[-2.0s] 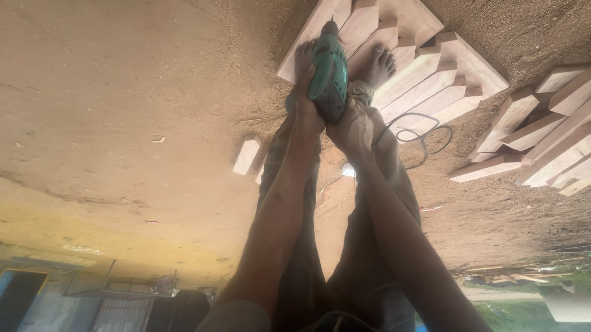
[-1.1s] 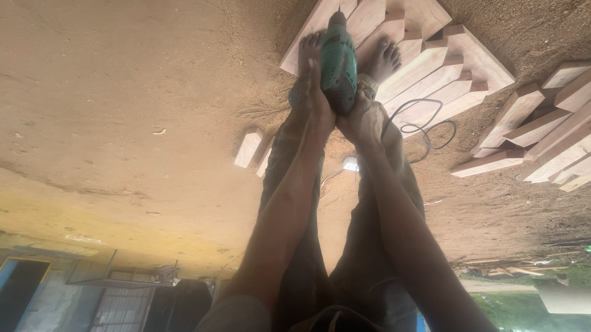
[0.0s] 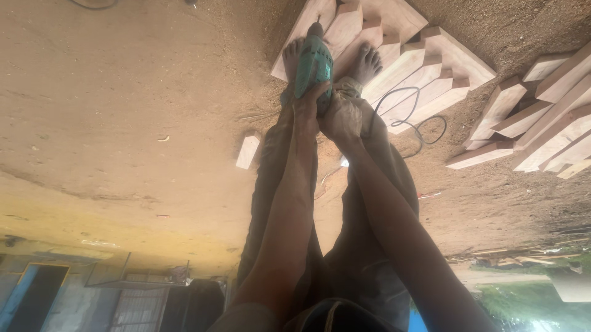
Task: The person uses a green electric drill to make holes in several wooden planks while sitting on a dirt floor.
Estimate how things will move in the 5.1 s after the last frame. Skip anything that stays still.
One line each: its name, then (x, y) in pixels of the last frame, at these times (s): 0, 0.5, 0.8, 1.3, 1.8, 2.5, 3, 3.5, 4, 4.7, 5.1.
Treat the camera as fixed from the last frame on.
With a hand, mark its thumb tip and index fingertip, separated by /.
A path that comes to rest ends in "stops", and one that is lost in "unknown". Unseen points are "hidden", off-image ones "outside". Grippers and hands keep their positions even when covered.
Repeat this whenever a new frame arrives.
green electric drill: (314, 66) (314, 68) (313, 66) (315, 63) (313, 61) (312, 64) (315, 57) (313, 58) (313, 54) (312, 61) (312, 60)
left hand: (325, 89)/(323, 83) (326, 83)/(320, 79) (322, 84)/(323, 82) (327, 82)/(317, 75) (324, 81)/(315, 76) (313, 82)/(319, 78) (324, 77)/(312, 77) (314, 77)/(320, 72) (318, 74)/(320, 70) (321, 75)/(318, 74) (322, 76)/(311, 80)
right hand: (317, 114)/(333, 101) (315, 109)/(331, 104) (312, 111)/(330, 101) (315, 108)/(332, 99) (314, 105)/(331, 92) (309, 105)/(328, 94) (312, 102)/(330, 91) (309, 100)/(327, 89) (308, 101)/(328, 89) (314, 98)/(328, 89) (313, 100)/(326, 93)

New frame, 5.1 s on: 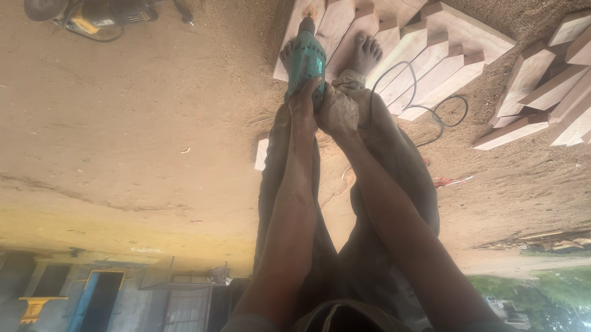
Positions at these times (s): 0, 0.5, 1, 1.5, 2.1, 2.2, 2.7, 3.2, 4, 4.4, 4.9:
green electric drill: (307, 62) (306, 61) (305, 62) (305, 59) (305, 62) (304, 64) (303, 65) (304, 58) (312, 83) (323, 85) (326, 75)
left hand: (317, 77)/(309, 80) (317, 80)/(304, 82) (314, 79)/(314, 79) (310, 80)/(314, 76) (314, 80)/(308, 77) (314, 80)/(310, 75) (314, 95)/(311, 80) (312, 75)/(314, 72) (320, 104)/(318, 93) (333, 105)/(321, 92) (336, 97)/(319, 85)
right hand: (312, 102)/(326, 93) (314, 103)/(326, 93) (311, 104)/(327, 95) (309, 105)/(325, 92) (310, 107)/(325, 96) (310, 104)/(325, 92) (308, 109)/(324, 97) (308, 105)/(325, 91) (318, 120)/(330, 110) (325, 123)/(336, 114) (329, 118)/(341, 111)

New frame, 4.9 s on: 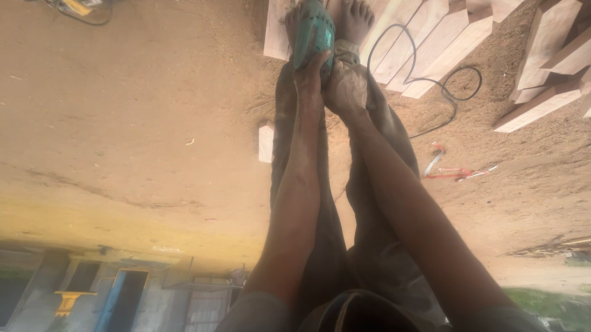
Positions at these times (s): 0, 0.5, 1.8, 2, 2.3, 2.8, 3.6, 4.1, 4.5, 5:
left hand: (325, 57)/(310, 51) (327, 52)/(316, 47) (326, 52)/(317, 49) (326, 53)/(315, 49) (328, 53)/(318, 50) (322, 54)/(322, 53) (324, 52)/(325, 50) (321, 54)/(319, 44) (324, 55)/(323, 55) (328, 47)/(315, 44)

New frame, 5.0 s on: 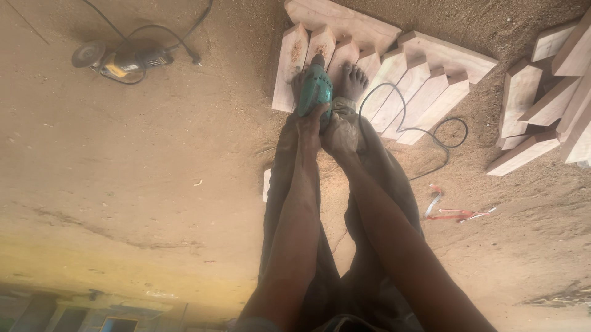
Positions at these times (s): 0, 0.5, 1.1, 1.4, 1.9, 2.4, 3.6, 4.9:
right hand: (318, 123)/(332, 117) (315, 124)/(332, 111) (318, 121)/(332, 113) (320, 121)/(331, 113) (318, 126)/(333, 110) (317, 122)/(333, 111) (322, 114)/(331, 96) (319, 124)/(333, 113)

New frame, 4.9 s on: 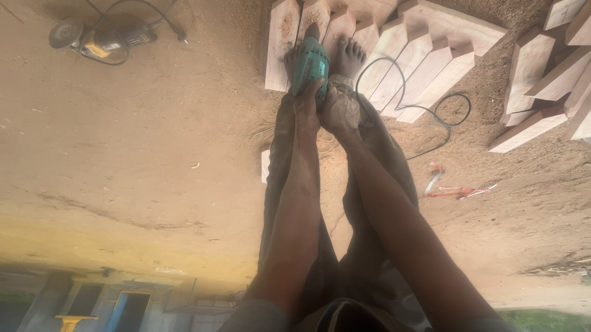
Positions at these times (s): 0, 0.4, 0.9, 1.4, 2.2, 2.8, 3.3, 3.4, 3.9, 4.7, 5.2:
green electric drill: (310, 65) (308, 62) (311, 56) (309, 61) (309, 65) (332, 69) (338, 74) (336, 72) (337, 65) (338, 68) (342, 63)
left hand: (317, 84)/(318, 78) (318, 80)/(316, 75) (323, 87)/(322, 74) (318, 87)/(320, 77) (321, 83)/(320, 78) (349, 93)/(338, 82) (352, 93)/(340, 80) (350, 91)/(339, 82) (343, 86)/(345, 82) (347, 83)/(343, 79) (357, 81)/(342, 72)
right hand: (316, 106)/(330, 94) (316, 102)/(331, 92) (316, 101)/(332, 89) (314, 105)/(330, 94) (310, 101)/(323, 97) (332, 113)/(345, 107) (335, 112)/(348, 104) (334, 113)/(348, 107) (329, 112)/(348, 106) (331, 109)/(350, 104) (338, 103)/(353, 101)

